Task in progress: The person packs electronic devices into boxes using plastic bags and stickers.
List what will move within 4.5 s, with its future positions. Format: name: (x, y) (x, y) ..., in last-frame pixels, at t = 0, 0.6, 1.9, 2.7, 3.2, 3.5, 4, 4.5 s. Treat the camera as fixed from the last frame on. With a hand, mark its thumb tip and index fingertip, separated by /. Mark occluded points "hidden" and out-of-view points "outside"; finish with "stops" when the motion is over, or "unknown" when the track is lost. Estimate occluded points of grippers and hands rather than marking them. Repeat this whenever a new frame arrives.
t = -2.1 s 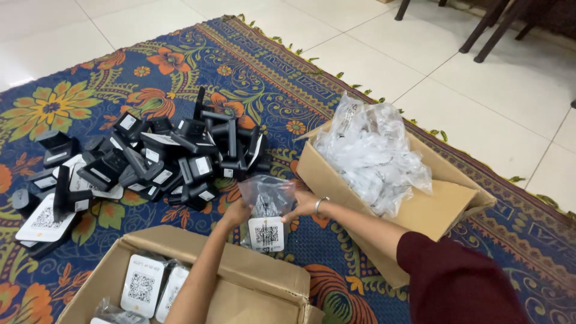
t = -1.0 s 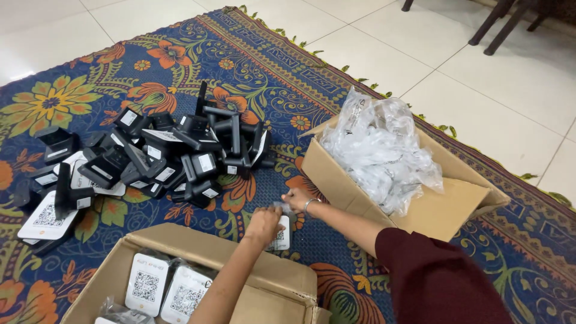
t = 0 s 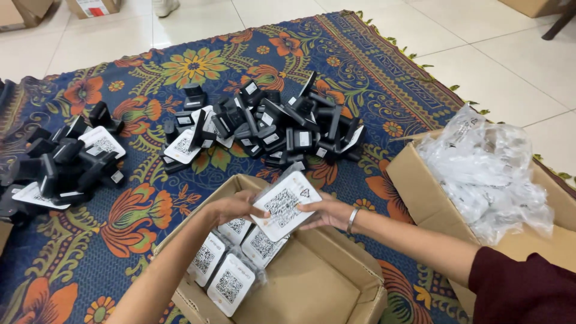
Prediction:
bagged QR code device: (284, 206) (278, 240) (294, 262) (288, 262) (288, 247) stops
clear plastic bag: hidden hidden hidden hidden hidden (422, 132) (392, 128) (287, 135)
left hand: (268, 215)/(272, 205) (266, 252)/(267, 237) (283, 252)/(285, 246) (298, 229)/(285, 226) (365, 143)/(355, 154) (379, 160)/(370, 162) (337, 145)/(325, 142) (274, 131)/(268, 139)
right hand: (301, 204)/(295, 194) (290, 237)/(287, 220) (302, 254)/(302, 247) (296, 261)/(297, 260) (411, 125)/(413, 123) (409, 135)/(422, 130) (401, 113)/(404, 109) (283, 108)/(281, 102)

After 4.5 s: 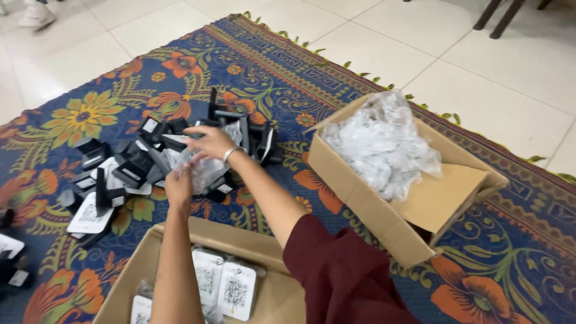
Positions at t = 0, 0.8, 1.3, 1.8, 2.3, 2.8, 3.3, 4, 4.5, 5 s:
clear plastic bag: (205, 164) (194, 163) (214, 163) (233, 158) (172, 179) (185, 188) (182, 202) (184, 208) (226, 200) (196, 202)
black QR code device: hidden hidden hidden hidden hidden hidden hidden (239, 199) (292, 212) (289, 212)
left hand: (189, 164)/(187, 173) (149, 185)/(152, 186) (170, 185)/(175, 173) (193, 167)/(193, 148) (125, 189)/(125, 184) (143, 172)/(140, 167) (189, 185)/(191, 184) (191, 196)/(191, 188) (228, 177)/(228, 177) (217, 170)/(216, 164)
right hand: (187, 140)/(184, 133) (226, 138)/(230, 142) (243, 137)/(246, 141) (258, 142)/(268, 146) (265, 132)/(272, 139) (191, 185)/(203, 165) (226, 181)/(229, 177) (243, 202)/(243, 186) (276, 201)/(293, 200) (294, 231)/(290, 186)

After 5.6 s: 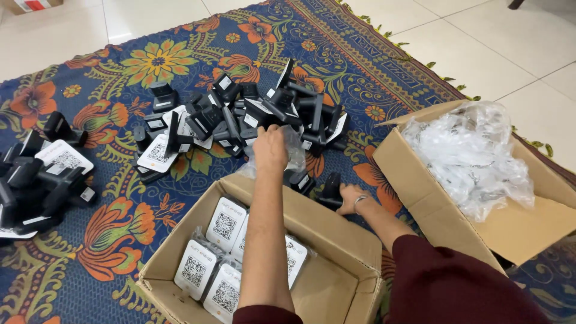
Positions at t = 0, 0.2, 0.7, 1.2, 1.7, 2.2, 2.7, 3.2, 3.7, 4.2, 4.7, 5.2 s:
clear plastic bag: (286, 153) (280, 153) (288, 130) (272, 156) (266, 142) (306, 164) (343, 197) (346, 195) (342, 187) (337, 193) (339, 205) (338, 172)
black QR code device: (331, 193) (339, 186) (335, 88) (300, 120) (276, 133) (304, 167) (341, 207) (344, 215) (342, 206) (336, 202) (337, 207) (338, 168)
left hand: (276, 142)/(280, 137) (270, 146)/(273, 137) (265, 127)/(270, 104) (258, 119)/(263, 99) (292, 119)/(296, 102) (308, 126)/(309, 106) (330, 170)/(325, 170) (320, 164)/(316, 163) (305, 198)/(306, 175) (322, 179)/(323, 178) (345, 204)/(341, 185) (315, 167)/(316, 169)
right hand: (338, 213)/(346, 187) (349, 197)/(351, 187) (361, 80)/(350, 91) (320, 95)/(313, 107) (295, 122)/(298, 128) (306, 138)/(305, 133) (341, 183)/(339, 180) (363, 185)/(362, 181) (358, 196)/(363, 160) (334, 174)/(332, 168) (336, 182)/(340, 181) (339, 150)/(330, 164)

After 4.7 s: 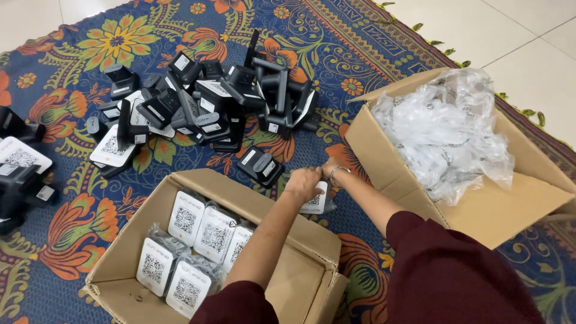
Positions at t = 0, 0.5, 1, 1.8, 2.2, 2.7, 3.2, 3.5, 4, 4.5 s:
clear plastic bag: (317, 196) (306, 166) (263, 266) (249, 290) (243, 297) stops
black QR code device: (314, 199) (305, 163) (262, 267) (248, 291) (241, 301) stops
clear plastic bag: hidden hidden hidden hidden hidden (416, 115) (410, 78) (339, 121) (312, 153) (271, 142)
left hand: (324, 195)/(319, 175) (289, 158)/(291, 160) (246, 274)/(253, 253) (245, 244)/(247, 244) (272, 188)/(268, 172) (344, 164)/(346, 150) (343, 142)/(342, 131) (300, 95)/(300, 104) (281, 139)/(278, 99) (220, 105)/(224, 104)
right hand: (319, 168)/(324, 166) (312, 140)/(305, 154) (276, 261)/(268, 231) (261, 277)/(264, 252) (267, 199)/(267, 190) (414, 132)/(412, 107) (432, 72)/(432, 75) (348, 94)/(344, 99) (301, 121)/(298, 128) (299, 126)/(296, 129)

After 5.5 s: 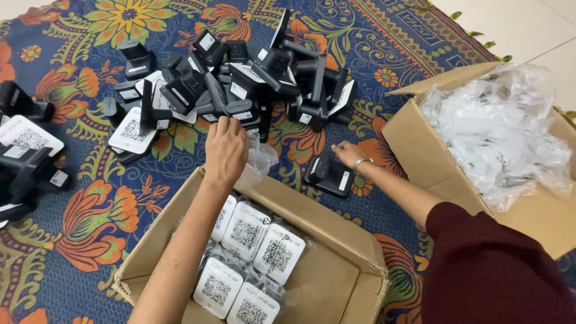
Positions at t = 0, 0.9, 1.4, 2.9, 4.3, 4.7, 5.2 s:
clear plastic bag: (256, 157) (278, 147) (285, 154) (309, 152) (332, 182) (324, 185) (327, 190)
black QR code device: (328, 175) (339, 154) (319, 98) (308, 154) (326, 203) (321, 197) (326, 195)
left hand: (246, 135)/(241, 137) (250, 140)/(267, 132) (262, 121)/(269, 107) (334, 174)/(345, 139) (287, 137)/(289, 126) (313, 158)/(312, 162) (328, 154)/(325, 143)
right hand: (332, 150)/(340, 154) (347, 151)/(354, 146) (362, 76)/(343, 80) (319, 132)/(328, 136) (378, 161)/(379, 151) (343, 180)/(340, 171) (334, 170)/(335, 168)

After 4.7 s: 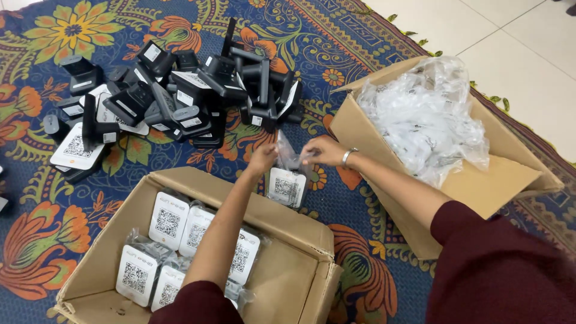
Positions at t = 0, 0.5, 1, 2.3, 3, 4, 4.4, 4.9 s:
clear plastic bag: (288, 176) (290, 179) (299, 181) (286, 272) (279, 266) (272, 280) stops
black QR code device: (286, 187) (290, 184) (298, 178) (286, 277) (277, 268) (270, 282) stops
clear plastic bag: hidden hidden hidden hidden hidden hidden (402, 107) (374, 87)
left hand: (278, 152)/(277, 157) (287, 145)/(284, 135) (297, 168)/(284, 164) (274, 290)/(268, 277) (265, 258)/(261, 261) (332, 178)/(321, 180) (333, 169)/(325, 176) (308, 146)/(304, 150)
right hand: (304, 167)/(301, 160) (298, 162)/(300, 160) (304, 145)/(308, 155) (293, 270)/(294, 254) (290, 255)/(298, 251) (333, 214)/(332, 222) (402, 124)/(399, 122) (405, 58)/(406, 61)

